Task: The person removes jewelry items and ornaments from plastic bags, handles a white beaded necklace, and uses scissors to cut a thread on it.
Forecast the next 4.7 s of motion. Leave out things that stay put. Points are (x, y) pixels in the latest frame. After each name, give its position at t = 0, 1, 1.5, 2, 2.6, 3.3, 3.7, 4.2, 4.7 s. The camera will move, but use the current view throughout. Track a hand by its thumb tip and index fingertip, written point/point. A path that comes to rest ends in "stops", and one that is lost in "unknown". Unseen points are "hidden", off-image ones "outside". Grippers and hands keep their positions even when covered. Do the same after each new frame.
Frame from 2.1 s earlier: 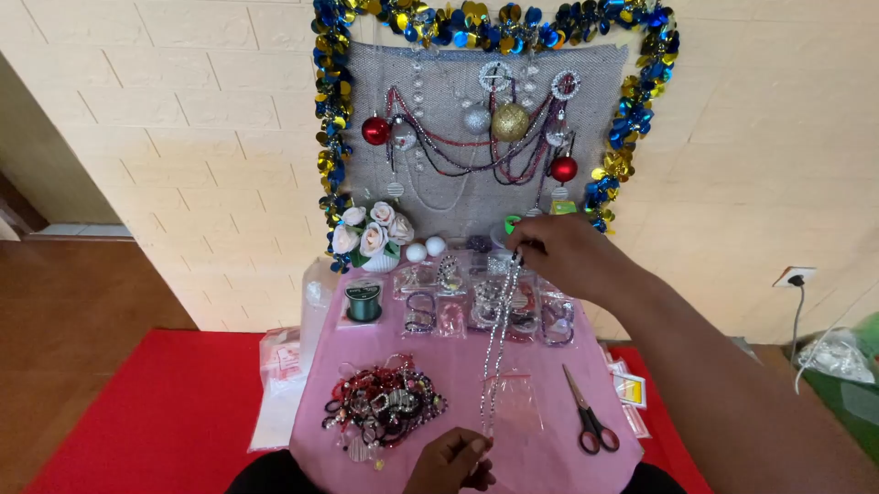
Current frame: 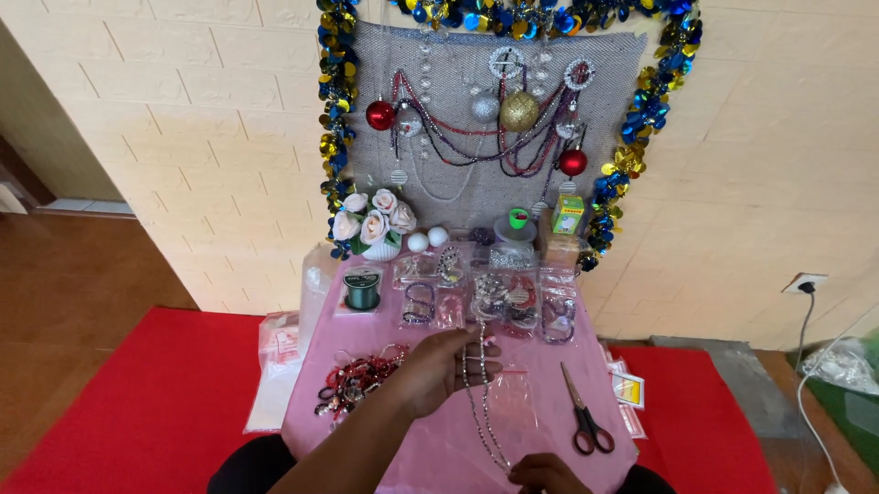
silver-white beaded necklace: (481, 398) (501, 423) (488, 437) (480, 439) (466, 418) (466, 442) (448, 408) (445, 394) (451, 399)
small clear zip bag: (508, 398) (508, 398) (508, 398) (508, 398) (502, 394) (507, 403) (477, 411) (483, 417) (477, 431)
left hand: (477, 327)/(494, 342) (505, 389)/(524, 410) (490, 405)/(513, 440) (468, 383)/(500, 418) (459, 388)/(484, 399) (465, 411)/(479, 423) (467, 400)/(464, 391) (472, 421)/(459, 409) (475, 431)/(469, 413)
right hand: outside/(509, 473) (502, 395)/(501, 385) (510, 382)/(497, 376) (497, 418)/(481, 411) (520, 436)/(514, 406) (512, 458)/(504, 446) (478, 467)/(480, 476) (504, 437)/(509, 407) (502, 441)/(507, 434)

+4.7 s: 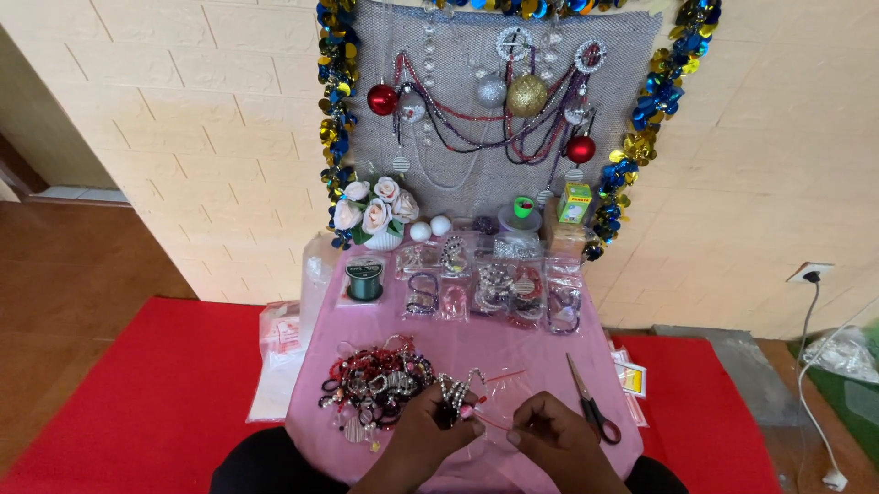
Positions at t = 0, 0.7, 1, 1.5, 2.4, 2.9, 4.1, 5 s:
silver-white beaded necklace: (457, 391) (459, 387) (457, 381) (480, 404) (509, 390) (514, 388) (509, 414) (516, 418)
left hand: (482, 424)/(476, 406) (483, 411)/(484, 387) (479, 398)/(482, 383) (498, 424)/(509, 422) (489, 401)/(494, 392) (516, 404)/(481, 402) (516, 399)/(499, 378) (519, 407)/(523, 411)
right hand: (509, 433)/(515, 426) (534, 428)/(527, 425) (510, 443)/(504, 442) (518, 434)/(506, 428) (522, 424)/(518, 424) (527, 424)/(520, 418) (532, 433)/(523, 420) (534, 418)/(521, 402)

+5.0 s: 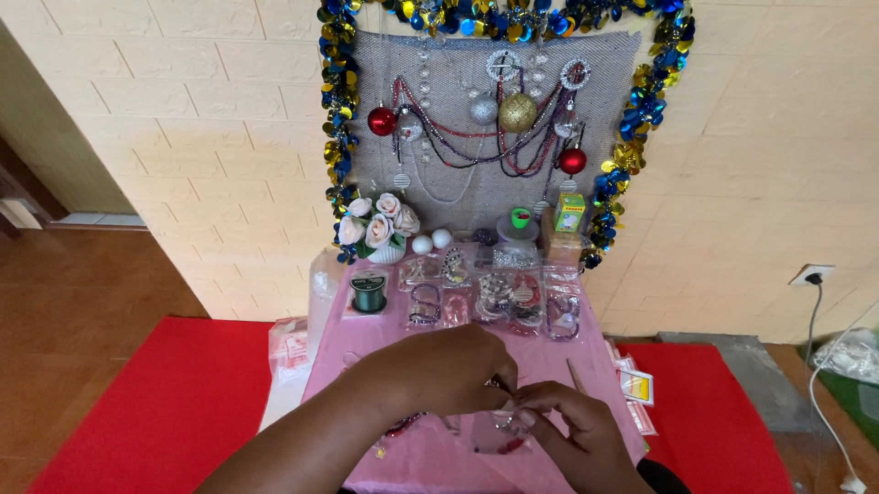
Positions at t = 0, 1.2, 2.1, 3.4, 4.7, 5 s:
silver-white beaded necklace: (504, 409) (504, 425) (498, 409) (495, 365) (488, 423) (490, 428)
small clear zip bag: (499, 431) (497, 450) (491, 439) (478, 418) (489, 435) (494, 440)
left hand: (505, 398)/(511, 403) (490, 385)/(530, 379) (508, 409)/(515, 415) (499, 416)/(488, 397) (523, 433)/(539, 405) (518, 434)/(538, 408)
right hand: (524, 413)/(512, 397) (506, 415)/(518, 405) (520, 398)/(512, 385) (512, 340)/(505, 338) (500, 402)/(486, 401) (480, 402)/(469, 405)

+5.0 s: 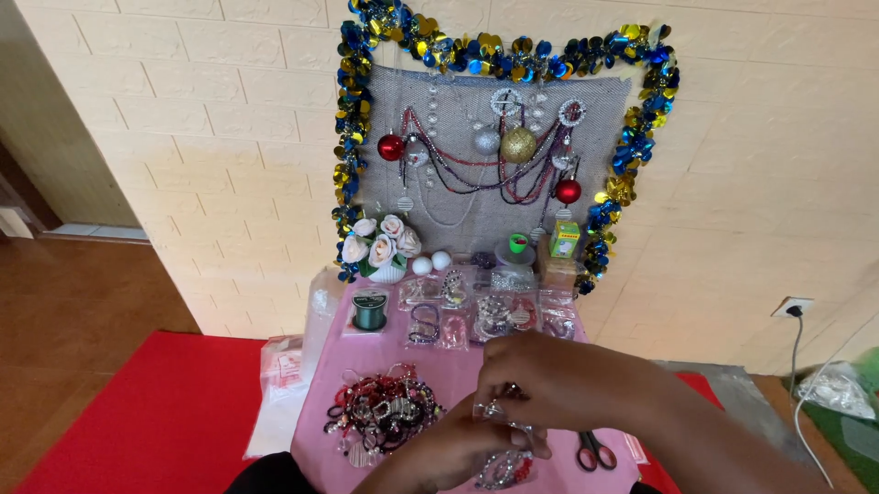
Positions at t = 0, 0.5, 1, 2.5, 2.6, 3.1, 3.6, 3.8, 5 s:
silver-white beaded necklace: (499, 436) (495, 418) (494, 411) (488, 420) (489, 419) (488, 431) (488, 436) (491, 436) (505, 404)
small clear zip bag: (501, 450) (494, 441) (489, 440) (491, 444) (492, 443) (492, 441) (490, 435) (491, 435) (505, 393)
left hand: (525, 444)/(542, 420) (510, 421)/(529, 391) (504, 423)/(530, 390) (513, 430)/(532, 403) (513, 432)/(528, 416) (512, 423)/(536, 399) (497, 413)/(533, 379) (506, 408)/(542, 388) (519, 405)/(526, 403)
right hand: (492, 409)/(480, 413) (520, 344)/(495, 336) (532, 399)/(520, 391) (515, 384)/(497, 389) (508, 374)/(484, 355) (507, 392)/(497, 400) (509, 410)/(500, 411) (501, 403)/(498, 399) (528, 370)/(512, 320)

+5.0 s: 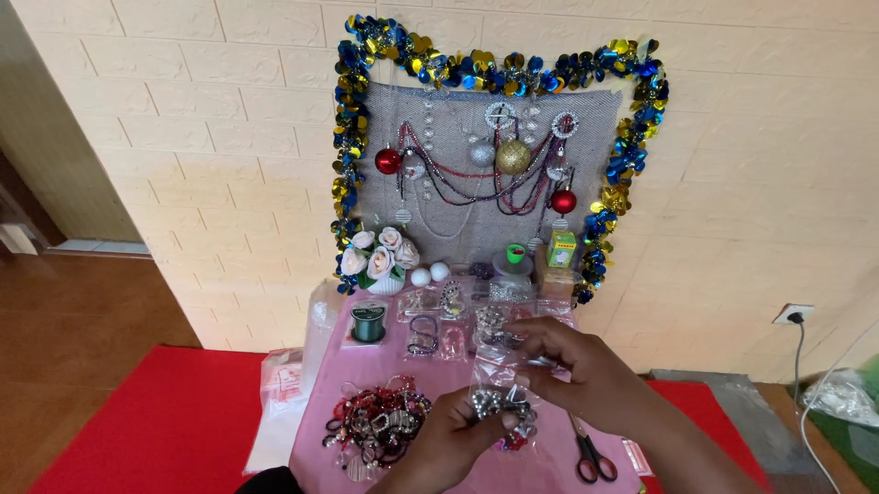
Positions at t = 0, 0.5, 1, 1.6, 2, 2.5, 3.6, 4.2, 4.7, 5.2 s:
silver-white beaded necklace: (501, 412) (494, 409) (498, 416) (501, 419) (503, 423) (508, 431) (501, 433) (496, 427) (494, 413) (521, 407)
small clear zip bag: (501, 401) (497, 396) (499, 402) (504, 409) (503, 416) (509, 424) (502, 426) (497, 420) (496, 396) (525, 394)
left hand: (515, 413)/(522, 410) (507, 407)/(515, 397) (512, 419)/(519, 403) (516, 423)/(523, 416) (518, 428)/(525, 420) (524, 437)/(531, 428) (518, 439)/(527, 425) (508, 429)/(514, 423) (503, 424)/(507, 418) (494, 434)/(490, 426)
right hand: (523, 377)/(507, 328) (532, 364)/(530, 369) (523, 378)/(517, 375) (517, 378)/(517, 383) (515, 384)/(513, 386) (506, 392)/(506, 394) (497, 400)/(488, 397) (507, 388)/(497, 387) (518, 364)/(511, 368) (532, 395)/(518, 399)

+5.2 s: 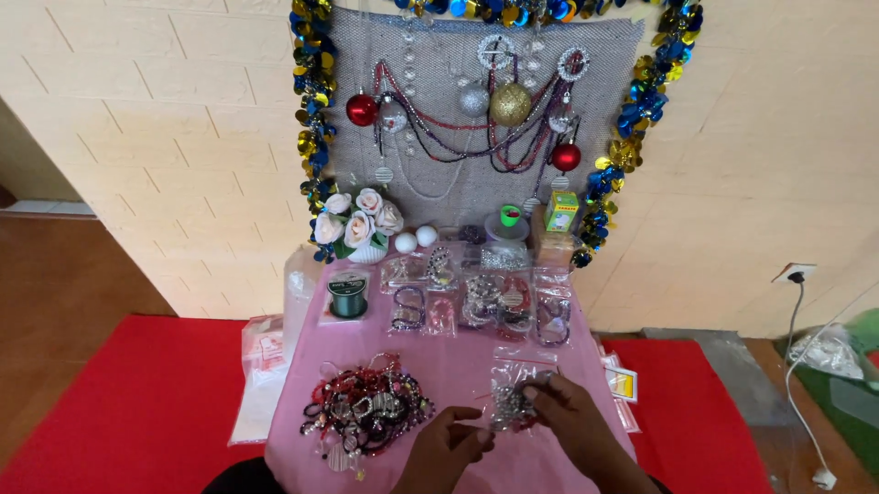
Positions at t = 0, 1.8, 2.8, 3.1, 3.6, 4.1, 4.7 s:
silver-white beaded necklace: (518, 403) (552, 329) (552, 337) stops
small clear zip bag: (522, 390) (551, 320) (552, 329) stops
small clear zip bag: (493, 383) (493, 383) (475, 398) (486, 395) (485, 385) stops
red beaded jewelry piece: (386, 365) (386, 365) (386, 365) (386, 365) (386, 365) (398, 366) (386, 343)
left hand: (486, 432)/(482, 419) (461, 465)/(463, 455) (457, 460)/(459, 452) (467, 472)/(469, 442) (477, 471)/(461, 423) (383, 360)/(386, 361) (382, 327)/(384, 323)
right hand: (529, 388)/(514, 392) (562, 348)/(557, 349) (498, 434)/(492, 413) (486, 436)/(491, 404) (476, 443)/(485, 400) (480, 457)/(481, 402) (474, 457)/(472, 405)

